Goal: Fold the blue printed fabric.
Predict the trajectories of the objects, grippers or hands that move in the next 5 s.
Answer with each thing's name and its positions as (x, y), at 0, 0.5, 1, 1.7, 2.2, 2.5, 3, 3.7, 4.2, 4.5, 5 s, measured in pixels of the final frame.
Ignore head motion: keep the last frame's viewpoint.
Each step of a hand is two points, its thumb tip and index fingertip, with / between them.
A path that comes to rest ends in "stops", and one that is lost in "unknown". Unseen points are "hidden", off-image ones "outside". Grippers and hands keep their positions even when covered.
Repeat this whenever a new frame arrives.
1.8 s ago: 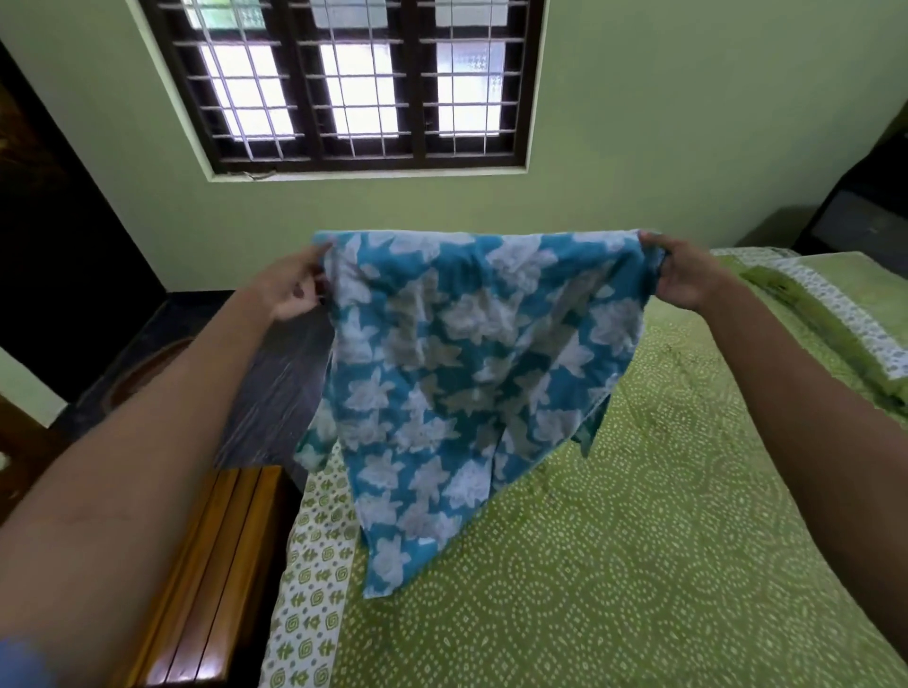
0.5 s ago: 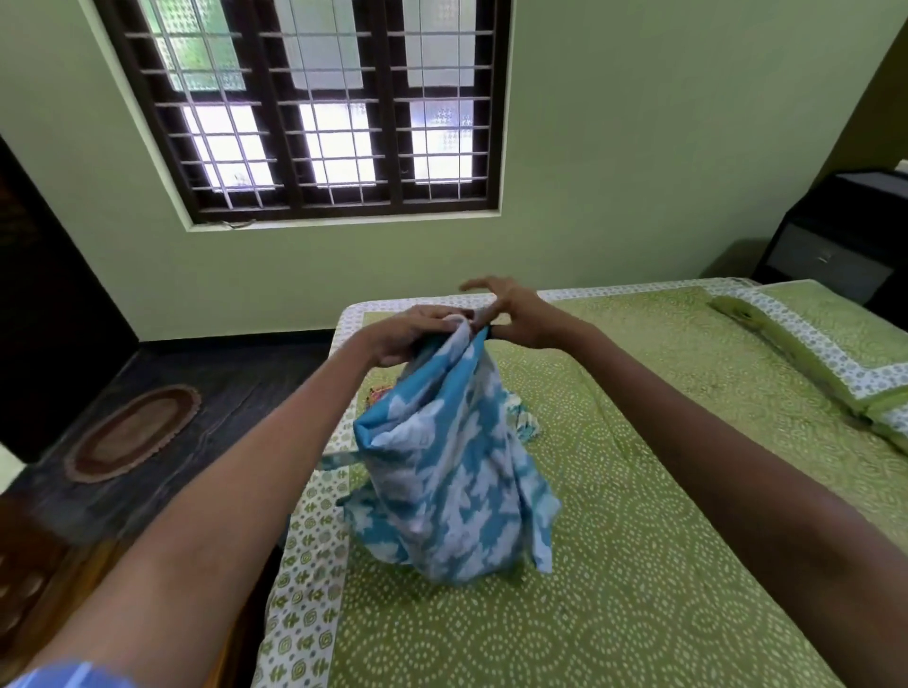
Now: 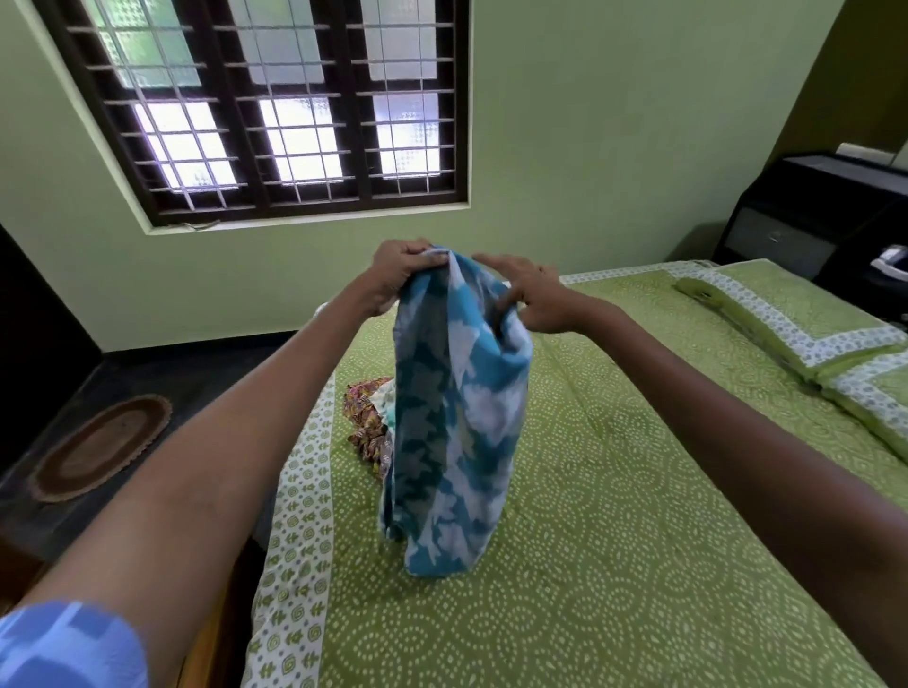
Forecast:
blue floral printed fabric: (457, 411) (495, 389) (663, 482) (849, 540) outside outside (892, 555) (811, 598) (811, 592) (815, 586) (805, 575)
left hand: (442, 259)/(452, 260) (470, 260)/(467, 253) (630, 303)/(618, 298) outside outside outside (752, 550)/(769, 548) (706, 603)/(697, 595) (727, 554)/(739, 559) (766, 553)/(778, 569) (721, 474)/(717, 466)
right hand: (506, 317)/(488, 320) (603, 298)/(619, 297) (837, 354)/(863, 366) outside outside outside (876, 677)/(865, 668) (751, 642)/(745, 653) (750, 570)/(763, 576) (766, 582)/(772, 580) (767, 586)/(762, 580)

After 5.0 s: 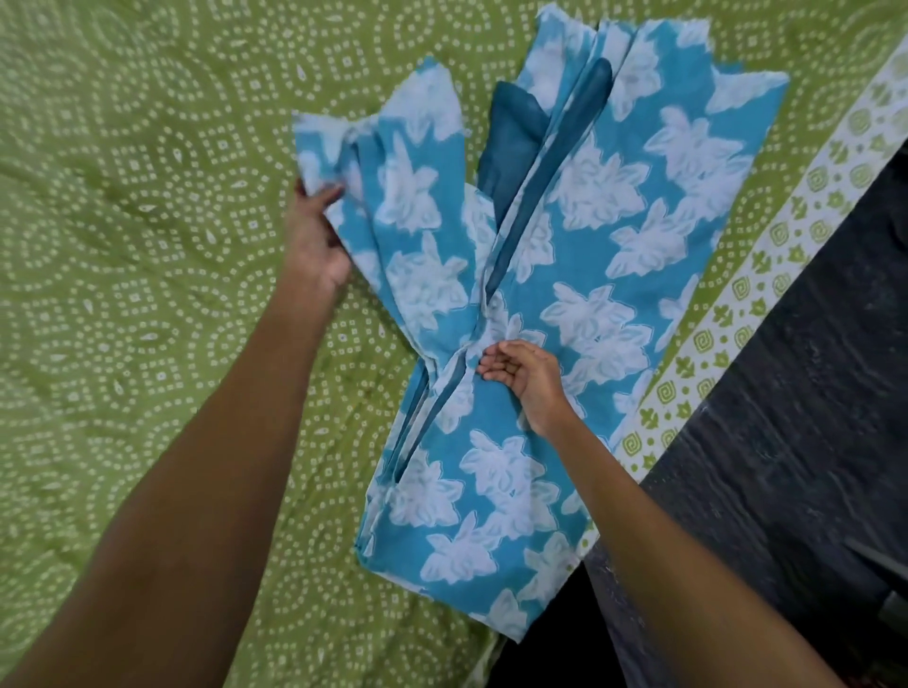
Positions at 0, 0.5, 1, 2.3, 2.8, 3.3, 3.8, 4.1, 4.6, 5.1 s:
blue floral printed fabric: (539, 305) (530, 313) (524, 297) (563, 359) (556, 345) (545, 353) (546, 358) (551, 357) (586, 304) (572, 322)
left hand: (355, 192)/(346, 168) (314, 193)/(305, 210) (230, 197)/(248, 202) (640, 482)/(641, 448) (502, 373)/(502, 356) (484, 385)/(487, 342) (452, 374)/(477, 370) (454, 367)/(479, 375) (470, 330)/(469, 345) (481, 371)/(476, 365)
right hand: (498, 348)/(487, 353) (363, 273)/(383, 247) (300, 235)/(307, 235) (749, 473)/(660, 428) (523, 420)/(542, 366) (559, 413)/(588, 357) (539, 600)/(509, 567) (521, 544)/(507, 548) (636, 389)/(635, 378) (639, 394)/(640, 390)

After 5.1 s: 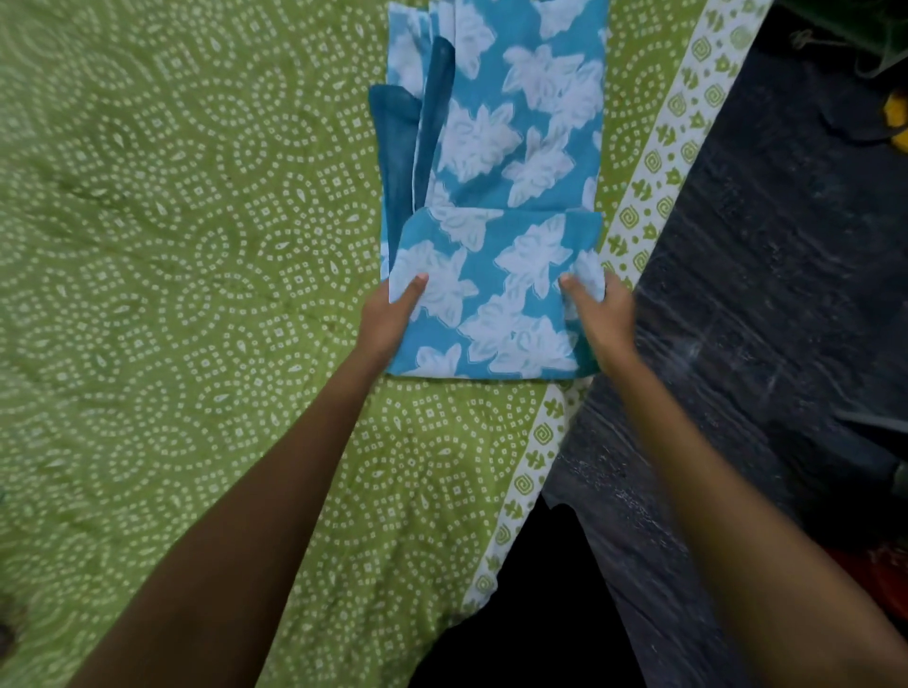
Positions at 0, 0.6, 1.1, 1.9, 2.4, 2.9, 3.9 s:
blue floral printed fabric: (497, 213) (493, 201) (489, 142) (501, 241) (499, 239) (500, 242) (482, 234)
left hand: (423, 274)/(421, 276) (420, 258)/(457, 230) (410, 174)/(415, 206) (424, 268)/(422, 284) (494, 274)/(488, 236) (464, 242)/(466, 211) (399, 255)/(387, 265)
right hand: (571, 268)/(576, 270) (575, 293)/(548, 259) (560, 176)/(550, 179) (586, 266)/(582, 274) (504, 284)/(514, 239) (528, 322)/(514, 293) (573, 195)/(582, 205)

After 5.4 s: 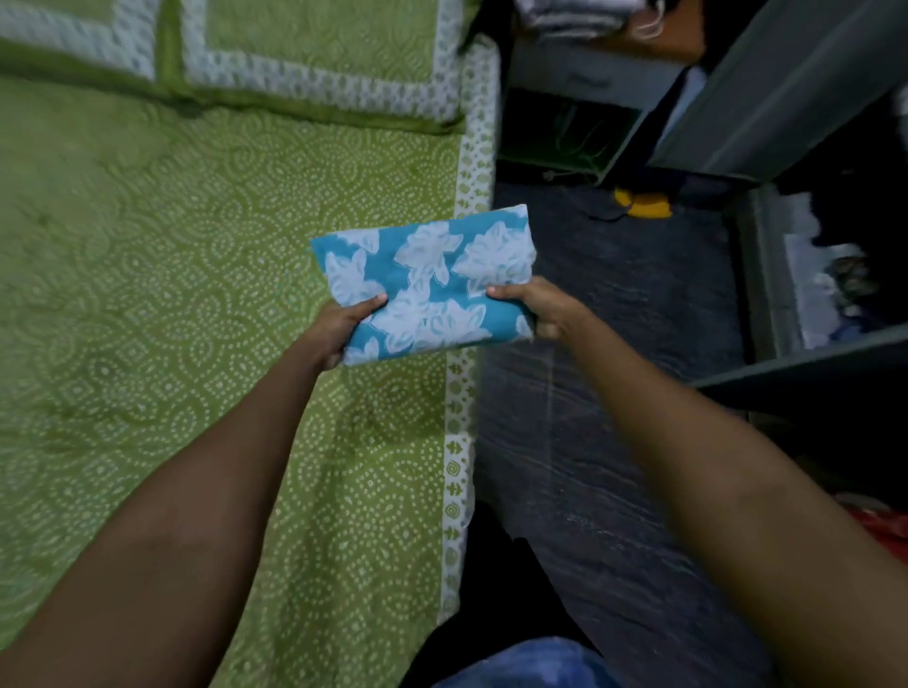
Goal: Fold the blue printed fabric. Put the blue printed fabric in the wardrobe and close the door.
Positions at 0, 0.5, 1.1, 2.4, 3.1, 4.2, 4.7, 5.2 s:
blue floral printed fabric: (428, 287) (589, 241) outside outside outside outside outside outside
left hand: (389, 300)/(392, 290) (506, 242)/(491, 219) outside outside outside outside outside outside
right hand: (490, 297)/(485, 286) (655, 276)/(653, 249) outside outside outside outside outside outside

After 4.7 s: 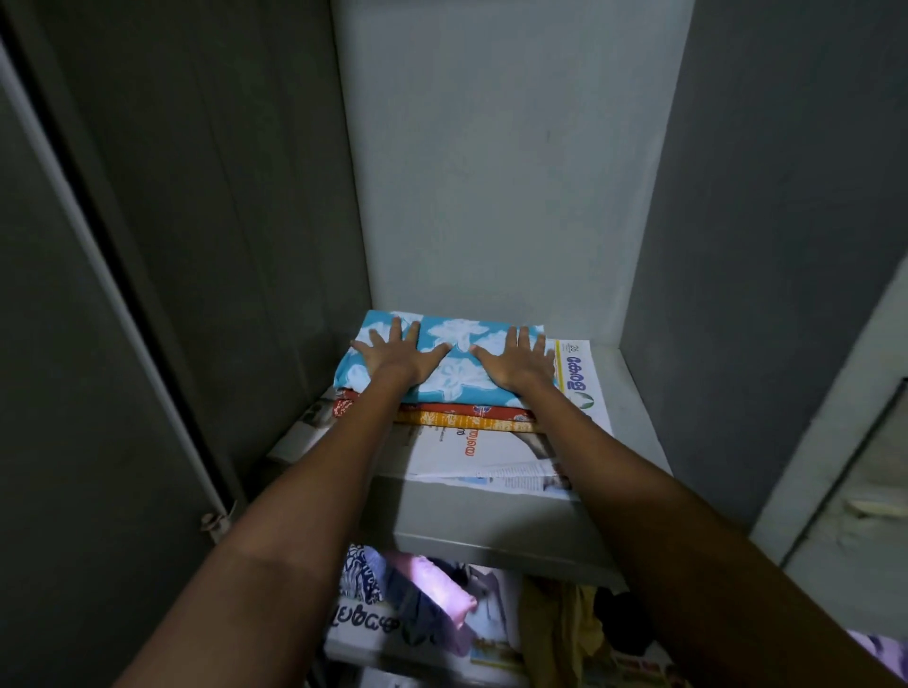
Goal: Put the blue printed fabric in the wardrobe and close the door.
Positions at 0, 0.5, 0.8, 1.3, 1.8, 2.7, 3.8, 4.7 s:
blue floral printed fabric: (451, 357) (484, 392) (484, 392) (484, 392) (484, 392) (484, 392) hidden hidden
mirrored wardrobe door: (71, 426) (71, 426) (71, 426) (71, 426) hidden hidden (473, 474) (552, 657)
left hand: (445, 346)/(416, 320) (472, 414)/(442, 382) (517, 531)/(465, 456) unknown
right hand: (473, 346)/(513, 327) (511, 418)/(513, 396) (543, 554)/(540, 483) unknown

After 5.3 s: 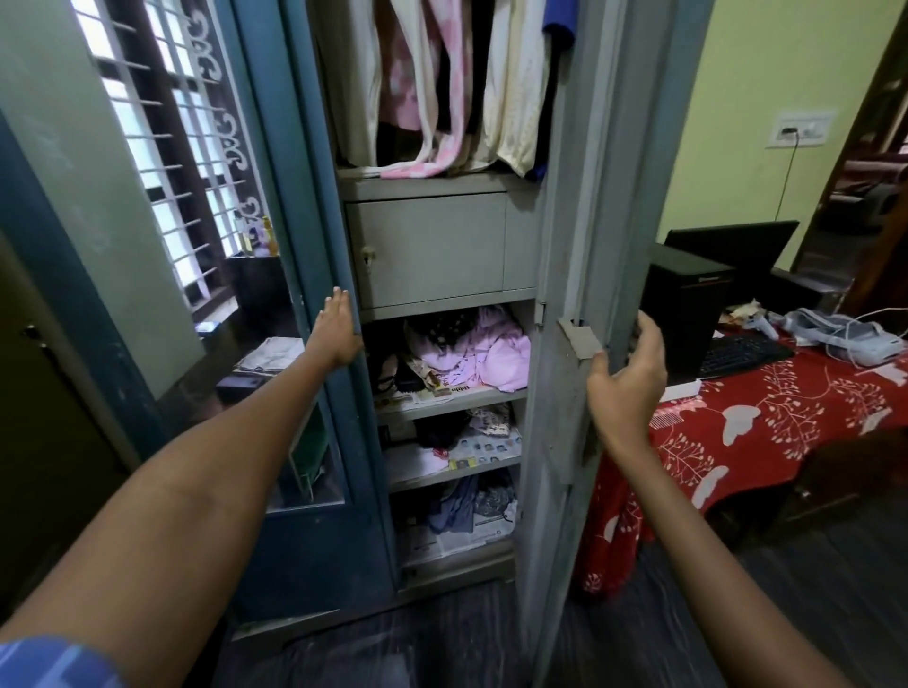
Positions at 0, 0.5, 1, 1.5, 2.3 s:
mirrored wardrobe door: (213, 298) (195, 291) (201, 287) stops
plain teal metal wardrobe door: (596, 284) (489, 272) (471, 261) (463, 264) (457, 266)
left hand: (351, 338)/(338, 291) (347, 321)/(329, 283) (331, 287)/(322, 272) (365, 292)/(330, 278) (373, 288)/(333, 277)
right hand: (593, 349)/(625, 310) (450, 352)/(456, 330) (392, 333)/(402, 337) (394, 347)/(389, 335) (399, 349)/(391, 332)

